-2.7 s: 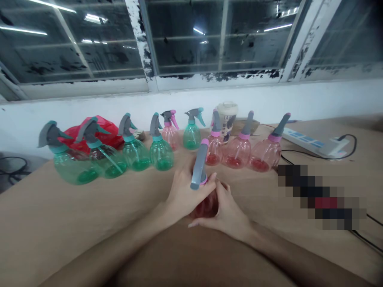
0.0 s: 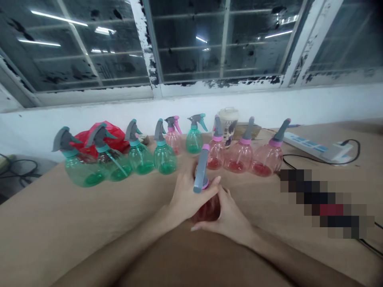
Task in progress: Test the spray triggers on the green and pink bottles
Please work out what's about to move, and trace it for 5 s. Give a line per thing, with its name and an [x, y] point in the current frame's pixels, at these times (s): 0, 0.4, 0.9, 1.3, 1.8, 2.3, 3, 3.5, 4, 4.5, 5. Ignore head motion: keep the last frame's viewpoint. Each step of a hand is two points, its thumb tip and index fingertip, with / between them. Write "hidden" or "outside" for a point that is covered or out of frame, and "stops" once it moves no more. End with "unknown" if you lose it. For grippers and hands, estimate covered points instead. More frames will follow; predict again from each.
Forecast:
pink spray bottle: [205, 194] [205, 193] [205, 193] [203, 192] [199, 191] [197, 184] [193, 155] [193, 151] stops
left hand: [216, 178]/[208, 167] [213, 178]/[204, 160] [213, 179]/[205, 162] [210, 191]/[205, 175] [207, 212]/[194, 179] [201, 203]/[188, 180] [200, 170]/[183, 154] [199, 163]/[182, 148] [189, 196]/[188, 188] [199, 208]/[195, 210] [197, 209]/[196, 210]
right hand: [194, 229]/[203, 189] [194, 227]/[201, 185] [194, 228]/[199, 185] [194, 228]/[199, 185] [198, 221]/[200, 184] [198, 213]/[202, 179] [203, 199]/[208, 176] [206, 197]/[209, 178] [208, 191]/[211, 178] [221, 172]/[223, 164] [208, 141]/[216, 130]

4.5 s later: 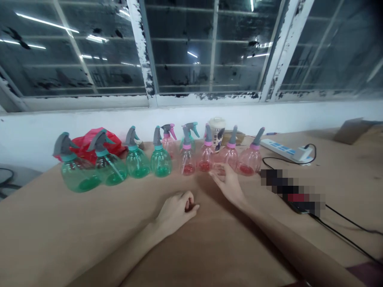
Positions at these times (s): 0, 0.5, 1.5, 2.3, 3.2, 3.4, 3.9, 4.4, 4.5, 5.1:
pink spray bottle: [207, 152] [205, 152] [195, 189] [190, 187] stops
left hand: [195, 206]/[191, 208] [193, 207]/[191, 207] [199, 192]/[186, 164] [195, 175]/[195, 163] [197, 173]/[196, 159] [198, 173]/[197, 159] [199, 172]/[198, 169] [200, 172]/[198, 161] [199, 172]/[198, 161] [196, 176]/[199, 170]
right hand: [213, 173]/[215, 165] [201, 146]/[208, 137] [182, 217]/[195, 179] [178, 218]/[191, 181] [182, 216]/[194, 182] stops

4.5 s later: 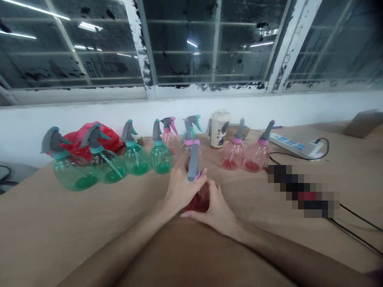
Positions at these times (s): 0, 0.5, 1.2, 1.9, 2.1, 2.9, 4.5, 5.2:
pink spray bottle: [197, 186] [196, 188] [195, 187] [195, 187] [195, 187] [196, 189] hidden [209, 149]
left hand: [203, 170]/[202, 158] [200, 174]/[203, 168] [200, 176]/[204, 160] [200, 175]/[204, 165] [202, 175]/[203, 168] [205, 175]/[205, 172] [208, 190]/[202, 178] [209, 191]/[205, 180]

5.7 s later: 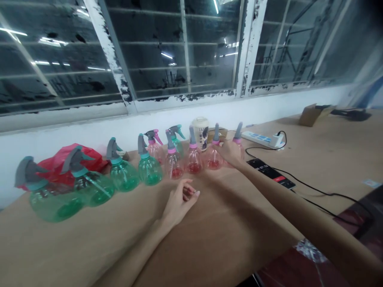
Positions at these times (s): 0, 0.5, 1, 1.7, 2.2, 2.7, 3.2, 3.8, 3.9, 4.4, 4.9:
pink spray bottle: [215, 152] [208, 175] [190, 195] [185, 198] stops
left hand: [197, 192]/[193, 184] [193, 189]/[190, 183] [202, 184]/[194, 167] [188, 178]/[188, 174] [188, 178]/[188, 177] [189, 176]/[188, 181] [189, 176]/[190, 175] [190, 177]/[190, 180] [190, 176]/[189, 181] [190, 175]/[190, 174] [189, 177]/[190, 177]
right hand: [211, 144]/[217, 144] [207, 166]/[214, 166] [180, 211]/[190, 183] [179, 229]/[182, 184] [183, 229]/[181, 190] stops

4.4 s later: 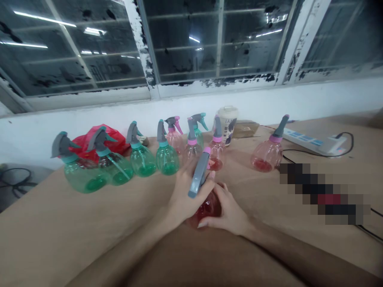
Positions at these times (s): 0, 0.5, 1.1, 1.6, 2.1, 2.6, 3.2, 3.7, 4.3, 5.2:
pink spray bottle: [203, 198] [203, 200] [202, 198] [203, 199] [202, 198] [202, 197] [203, 199] [203, 197] [212, 193] [241, 151]
left hand: [212, 173]/[213, 171] [211, 175]/[212, 176] [212, 175]/[215, 169] [211, 175]/[213, 172] [211, 175]/[213, 173] [211, 175]/[213, 173] [210, 174]/[212, 174] [214, 172]/[212, 166] [219, 189]/[205, 165] [204, 191]/[207, 183]
right hand: [197, 228]/[199, 188] [197, 230]/[199, 187] [197, 229]/[199, 187] [198, 229]/[200, 189] [197, 228]/[199, 189] [198, 227]/[200, 189] [197, 229]/[200, 189] [199, 224]/[202, 185] [201, 215]/[212, 184] [239, 160]/[244, 149]

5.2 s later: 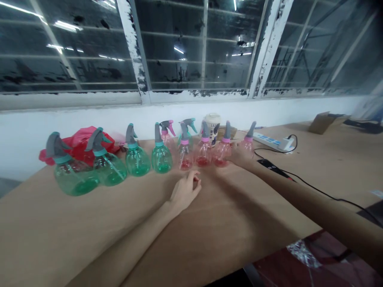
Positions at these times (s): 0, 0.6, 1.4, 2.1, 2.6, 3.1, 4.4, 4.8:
pink spray bottle: [247, 145] [243, 147] hidden [198, 190] [196, 182] [198, 180] stops
left hand: [197, 183]/[199, 176] [197, 184]/[200, 177] [198, 184]/[200, 180] [206, 177]/[205, 172] [201, 176]/[203, 175] [204, 175]/[206, 176] [212, 169]/[214, 168] [208, 177]/[209, 174]
right hand: [223, 157]/[227, 148] [234, 157]/[241, 146] unknown

